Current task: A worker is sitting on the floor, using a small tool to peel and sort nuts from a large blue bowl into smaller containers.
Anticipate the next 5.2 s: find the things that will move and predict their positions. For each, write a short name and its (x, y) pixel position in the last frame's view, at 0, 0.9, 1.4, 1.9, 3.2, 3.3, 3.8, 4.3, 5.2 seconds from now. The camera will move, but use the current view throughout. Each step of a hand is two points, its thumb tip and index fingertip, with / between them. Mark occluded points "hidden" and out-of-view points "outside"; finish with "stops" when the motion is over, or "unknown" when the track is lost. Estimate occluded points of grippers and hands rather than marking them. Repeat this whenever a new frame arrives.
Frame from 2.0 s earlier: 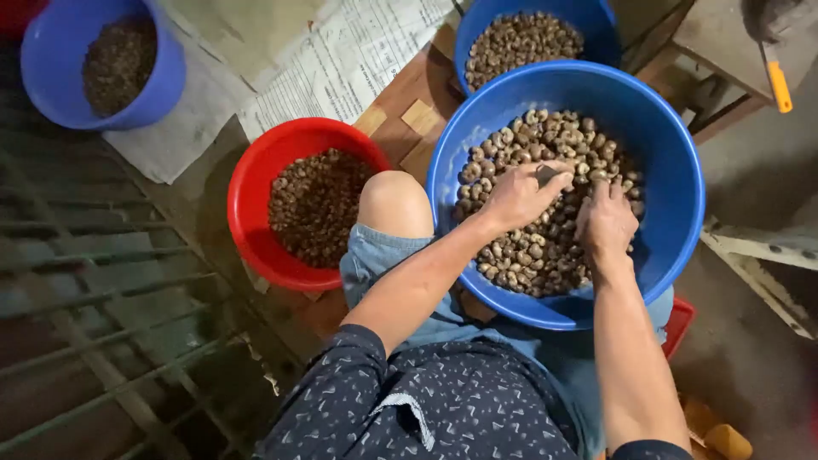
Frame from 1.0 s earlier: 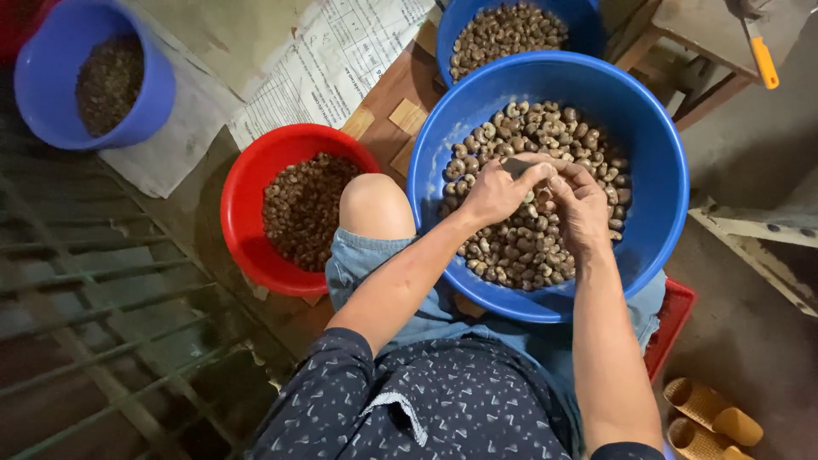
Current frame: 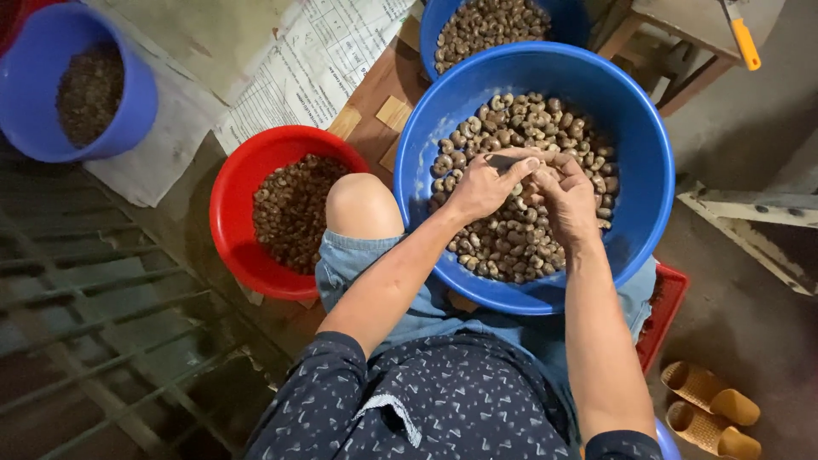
brown cashew nut: (538, 166) (538, 165) (534, 165) (537, 165) (529, 166) (531, 163) (538, 168) (531, 165) (567, 177)
right hand: (541, 172)/(544, 156) (546, 164)/(536, 156) (531, 168)/(526, 160) (531, 168)/(532, 159) (535, 171)/(535, 159) (537, 168)/(532, 158) (536, 172)/(542, 161) (530, 174)/(535, 164) (570, 183)/(578, 171)

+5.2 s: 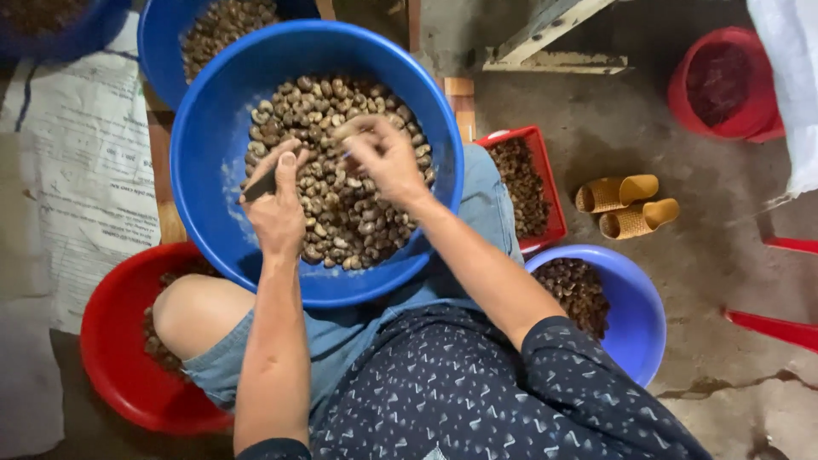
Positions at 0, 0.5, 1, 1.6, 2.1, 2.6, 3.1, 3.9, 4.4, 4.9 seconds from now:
small dark peeling knife: (263, 185) (259, 182) (270, 175) (277, 173) (276, 182) (271, 184) (266, 185) (267, 186) (273, 183) (274, 181)
left hand: (284, 154)/(293, 143) (288, 157)/(291, 143) (292, 154)/(292, 138) (296, 159)/(294, 144) (302, 158)/(306, 145) (302, 160)/(305, 148) (296, 158)/(302, 150) (294, 167)/(301, 159) (299, 169)/(304, 160) (302, 167)/(307, 159)
right hand: (348, 139)/(347, 123) (570, 235)/(570, 240) (525, 163)/(531, 146) (346, 132)/(338, 121) (325, 150)/(317, 137) (320, 153)/(318, 141) (320, 155)/(319, 138) (320, 163)/(317, 127) (323, 167)/(323, 111) (325, 163)/(326, 117)

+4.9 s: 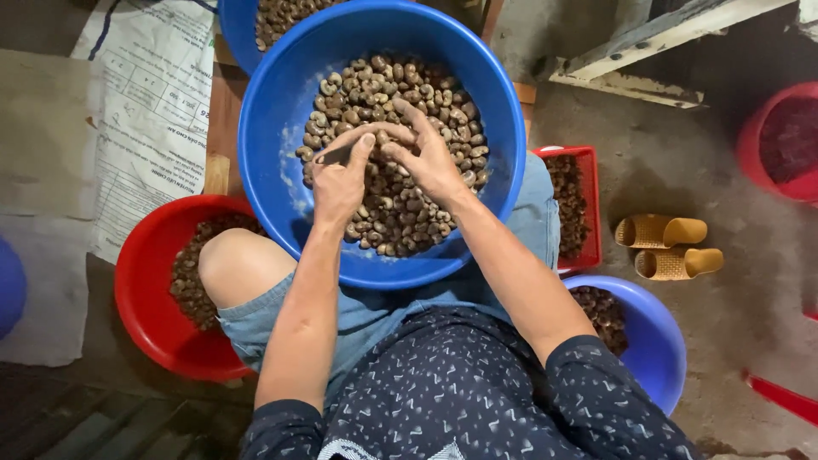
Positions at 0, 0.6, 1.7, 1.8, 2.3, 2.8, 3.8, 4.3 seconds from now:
small dark peeling knife: (340, 153) (349, 160) (347, 162) (345, 162) (342, 161) (344, 162) (231, 163) (209, 170)
left hand: (370, 144)/(375, 137) (380, 138)/(382, 127) (383, 144)/(386, 131) (382, 140)/(388, 125) (370, 138)/(378, 123) (376, 141)/(379, 129) (258, 131)/(262, 118) (233, 142)/(240, 126)
right hand: (388, 145)/(397, 99) (393, 139)/(387, 115) (398, 135)/(386, 124) (398, 134)/(385, 125) (388, 140)/(389, 121) (388, 138)/(392, 118) (601, 194)/(603, 186) (617, 286)/(614, 292)

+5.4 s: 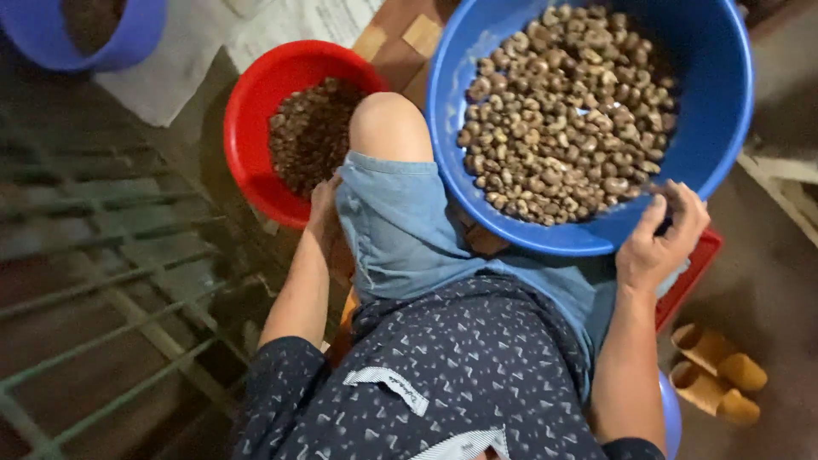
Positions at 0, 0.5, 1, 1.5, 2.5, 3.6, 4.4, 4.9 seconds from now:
small dark peeling knife: hidden hidden hidden hidden (319, 153) (655, 68) (607, 77) (514, 65)
large blue bowl of nuts: (589, 102) (567, 103) (593, 103) (617, 109) (544, 108) stops
left hand: (340, 171)/(342, 195) (378, 213)/(384, 226) (357, 223)/(370, 220) (326, 243)/(341, 249) (276, 131)/(327, 126) (652, 85)/(657, 96) (609, 86)/(623, 97) (539, 74)/(557, 73)
right hand: (659, 201)/(671, 186) (655, 213)/(658, 199) (675, 229)/(679, 215) (686, 225)/(688, 217) (546, 109)/(539, 79) (613, 136)/(601, 125) (586, 91)/(571, 89) (564, 102)/(557, 86)

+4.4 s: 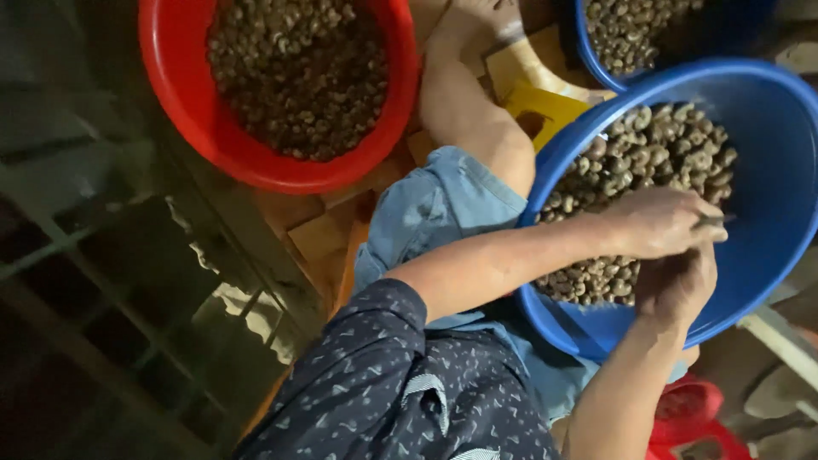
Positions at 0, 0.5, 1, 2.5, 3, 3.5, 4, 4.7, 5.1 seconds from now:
small dark peeling knife: (711, 221) (670, 174) (670, 170) (661, 172) (664, 176) (667, 177) (652, 172) (632, 163) (631, 159)
brown cashew nut: hidden (658, 205) (679, 203) (673, 207) (677, 210) (678, 208) (730, 385) hidden hidden
left hand: (716, 233)/(706, 240) (690, 198)/(694, 202) (700, 197)/(700, 195) (690, 198)/(687, 196) (690, 206)/(692, 202) (690, 205)/(696, 199) (677, 192)/(675, 182) (651, 187)/(647, 177) (649, 178)/(648, 172)
right hand: (704, 230)/(686, 216) (656, 214)/(654, 195) (669, 210)/(663, 192) (669, 208)/(671, 188) (662, 205)/(679, 188) (657, 204)/(677, 188) (719, 380)/(746, 385) (549, 378)/(546, 378) (579, 381)/(588, 391)

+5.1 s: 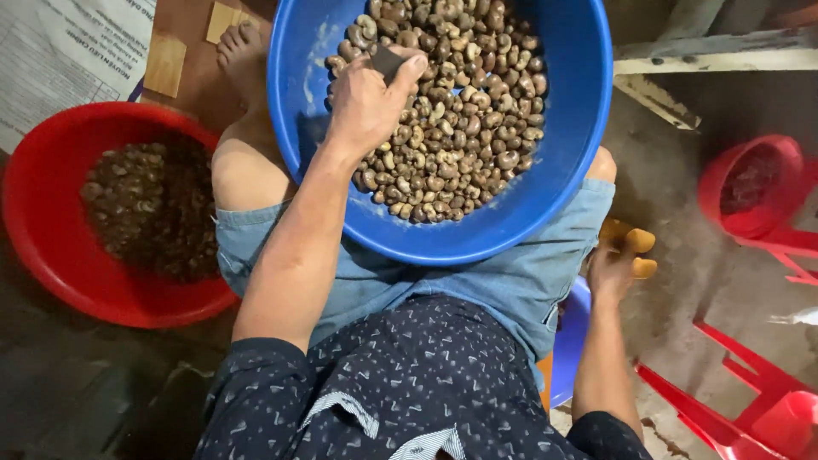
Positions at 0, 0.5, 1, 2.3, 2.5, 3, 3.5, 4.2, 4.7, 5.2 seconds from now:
small dark peeling knife: (389, 63) (374, 55) (388, 63) (389, 67) stops
left hand: (415, 64)/(420, 54) (411, 57)/(413, 52) (422, 62)/(425, 50) (438, 65)/(441, 60) (434, 65)/(436, 61) stops
right hand: (605, 240)/(625, 239) (458, 122)/(429, 87) (445, 72)/(441, 68) (451, 71)/(431, 53) (446, 75)/(432, 52) (438, 79)/(436, 55) (448, 73)/(440, 55) (436, 85)/(440, 64) (441, 82)/(439, 62) (444, 84)/(441, 66)

